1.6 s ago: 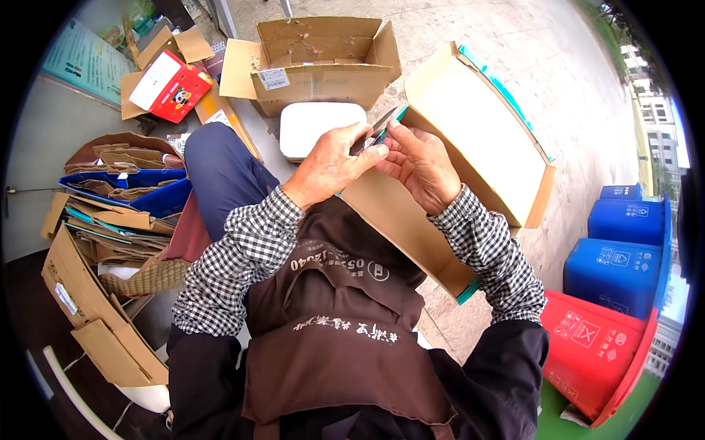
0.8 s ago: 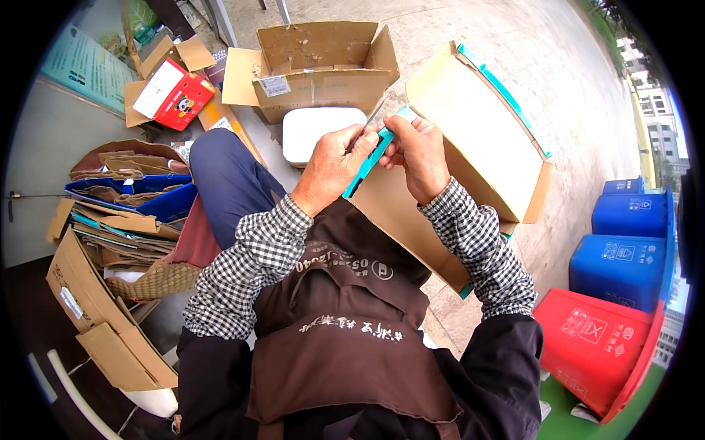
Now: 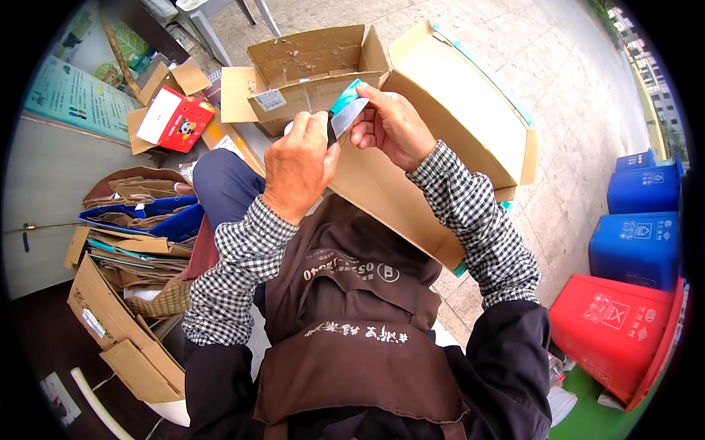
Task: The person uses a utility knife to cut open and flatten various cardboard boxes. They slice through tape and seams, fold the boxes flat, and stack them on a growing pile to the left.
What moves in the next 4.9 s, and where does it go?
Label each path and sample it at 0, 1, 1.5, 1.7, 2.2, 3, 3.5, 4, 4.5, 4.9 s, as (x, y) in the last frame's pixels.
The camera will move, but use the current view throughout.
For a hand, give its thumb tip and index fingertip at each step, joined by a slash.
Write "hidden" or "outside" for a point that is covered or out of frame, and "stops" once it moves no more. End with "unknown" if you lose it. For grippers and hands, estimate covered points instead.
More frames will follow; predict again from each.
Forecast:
teal and brown cardboard shoebox: (424, 165) (395, 180) (377, 191) (365, 201) (371, 210) (376, 215) (383, 211) (363, 186) (376, 174) (393, 197)
small black-handled knife: (339, 121) (338, 108) (300, 96) (291, 117) (313, 123) (316, 134) (301, 140) (316, 87) (354, 84) (329, 165)
left hand: (334, 146)/(324, 115) (331, 113)/(324, 106) (310, 112)/(295, 101) (299, 128)/(299, 122) (318, 128)/(313, 128) (330, 138)/(340, 127) (314, 144)/(315, 150) (323, 100)/(311, 107) (348, 100)/(339, 105) (334, 180)/(326, 180)
right hand: (361, 85)/(346, 112) (390, 84)/(397, 38) (387, 78)/(397, 78) (386, 101)/(397, 100) (381, 115)/(368, 102) (378, 103)/(382, 108) (415, 90)/(415, 86) (367, 159)/(363, 145) (325, 265)/(335, 251) (326, 301)/(352, 293)

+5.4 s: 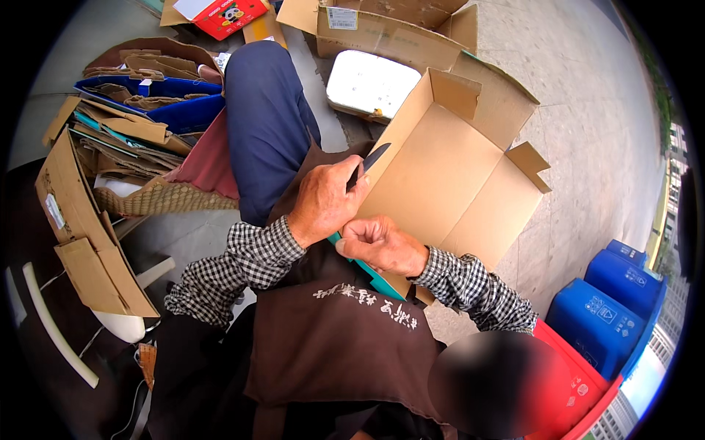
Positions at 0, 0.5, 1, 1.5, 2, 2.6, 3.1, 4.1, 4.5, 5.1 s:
teal and brown cardboard shoebox: (446, 187) (422, 130) (429, 134) (460, 135) (505, 78) (531, 61) (505, 37) (481, 54) (431, 66) (90, 228)
small black-handled knife: (366, 165) (331, 70) (310, 82) (349, 75) outside (318, 21) outside outside (336, 65) (64, 283)
left hand: (365, 179)/(354, 176) (353, 97)/(354, 101) (331, 98)/(338, 103) (372, 96)/(375, 100) outside (333, 18)/(348, 36) outside outside/(416, 24) (380, 86)/(391, 49) (71, 275)/(70, 254)
right hand: (339, 248)/(364, 260) (346, 280)/(361, 266) (520, 176)/(528, 171) (522, 176)/(512, 172) (576, 145)/(563, 132) (568, 122)/(562, 111) (562, 120)/(561, 105) (553, 115)/(546, 101) (528, 102)/(514, 84) (112, 130)/(113, 126)

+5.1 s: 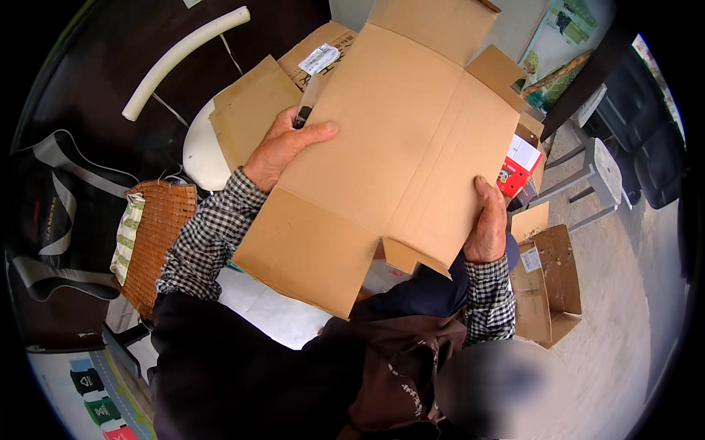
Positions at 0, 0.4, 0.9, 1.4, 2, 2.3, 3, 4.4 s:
teal and brown cardboard shoebox: (386, 154) (306, 105) (299, 113) (285, 135) (295, 108) (307, 103) (273, 86) (364, 90)
small black-handled knife: (307, 104) (257, 78) (257, 82) (239, 121) (248, 106) (247, 106) hidden (541, 238)
left hand: (333, 125)/(335, 113) (262, 90)/(255, 69) (260, 97)/(255, 76) (249, 130)/(244, 116) (251, 107)/(249, 97) (252, 106)/(250, 98) (239, 97)/(238, 89) (541, 245)/(536, 245)
right hand: (482, 182)/(469, 167) (338, 128)/(334, 128) (337, 164)/(346, 187) (336, 152)/(336, 161) (297, 148)/(350, 154) (308, 157)/(344, 156) (329, 194)/(342, 182) (519, 316)/(528, 312)

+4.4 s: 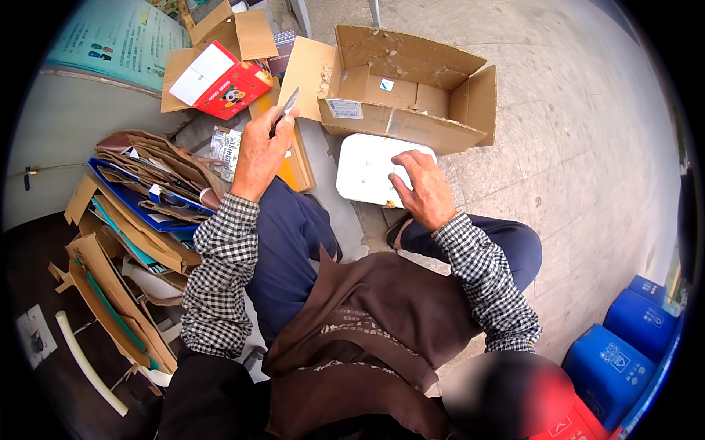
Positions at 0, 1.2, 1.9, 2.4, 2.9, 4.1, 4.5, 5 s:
small black-handled knife: (285, 110) (282, 99) hidden hidden (536, 231) (646, 346) (621, 331) (553, 287)
brown SANSHI cardboard box: (402, 93) (519, 92) (589, 183) (632, 308) (608, 286) (604, 310) (600, 313) (598, 309)
left hand: (290, 117)/(297, 117) (290, 94)/(290, 97) unknown
right hand: (395, 178)/(398, 163) (603, 137)/(599, 127) (613, 315)/(620, 288) unknown

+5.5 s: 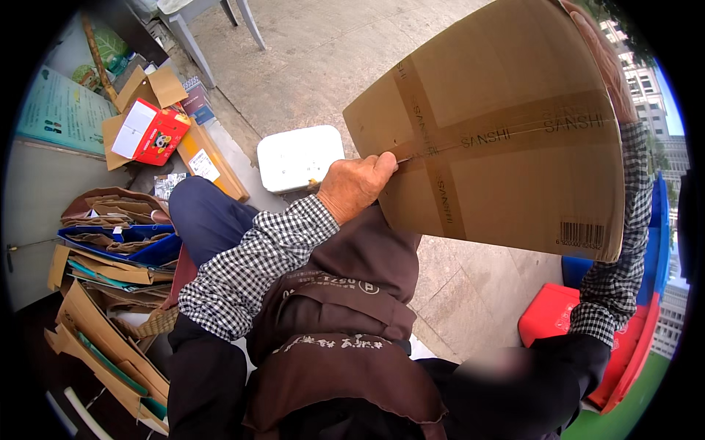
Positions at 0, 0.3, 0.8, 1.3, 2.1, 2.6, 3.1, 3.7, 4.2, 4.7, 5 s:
small black-handled knife: (401, 162) (392, 166) (383, 167) (368, 167) (390, 94) (389, 93) (324, 81) (319, 78) (317, 160) (385, 148) (418, 141)
brown SANSHI cardboard box: (490, 137) (487, 139) (494, 140) (493, 142) (478, 108) (489, 103) (469, 121) (481, 104) (479, 107) (502, 118) (503, 120)
left hand: (389, 164)/(378, 167) (381, 171)/(371, 173) (375, 173)/(367, 172) (353, 178)/(347, 176) (423, 138)/(389, 76) (383, 117)/(374, 64) (328, 103)/(346, 71) (329, 88)/(345, 70) (341, 153)/(334, 134) (410, 150)/(395, 139) (441, 154)/(422, 145)
right hand: (581, 26)/(557, 14) (580, 26)/(557, 13) (584, 23)/(561, 8) (585, 34)/(567, 15) outside outside outside outside (568, 19)/(543, 9) (585, 39)/(564, 28) (593, 42)/(572, 31)

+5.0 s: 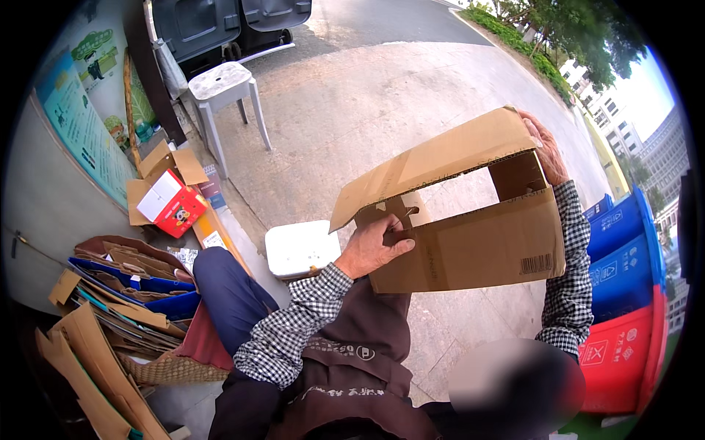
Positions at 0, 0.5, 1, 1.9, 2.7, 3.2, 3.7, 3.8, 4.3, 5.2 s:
small black-handled knife: (394, 234) (416, 201) (441, 159) (375, 171) (359, 169) (320, 213) (342, 241) (365, 258) (430, 281) (301, 386)
brown SANSHI cardboard box: (457, 209) (460, 189) (451, 165) (466, 162) (406, 185) (413, 191) (434, 211) (448, 210) (451, 216) (446, 205)
left hand: (411, 243)/(398, 237) (431, 215)/(404, 202) (446, 179)/(419, 162) (373, 182)/(370, 178) (354, 170)/(345, 172) (315, 217)/(309, 226) (336, 247)/(336, 259) (359, 260)/(358, 269) (429, 285)/(429, 294) (293, 391)/(310, 383)
right hand: (526, 119)/(512, 115) (617, 156)/(609, 140) (463, 191)/(464, 160) (467, 180)/(491, 168) (412, 216)/(428, 201) (416, 220)/(427, 200) (449, 185)/(454, 179) (462, 176)/(467, 173) (471, 169)/(477, 168) (492, 173)/(496, 170)

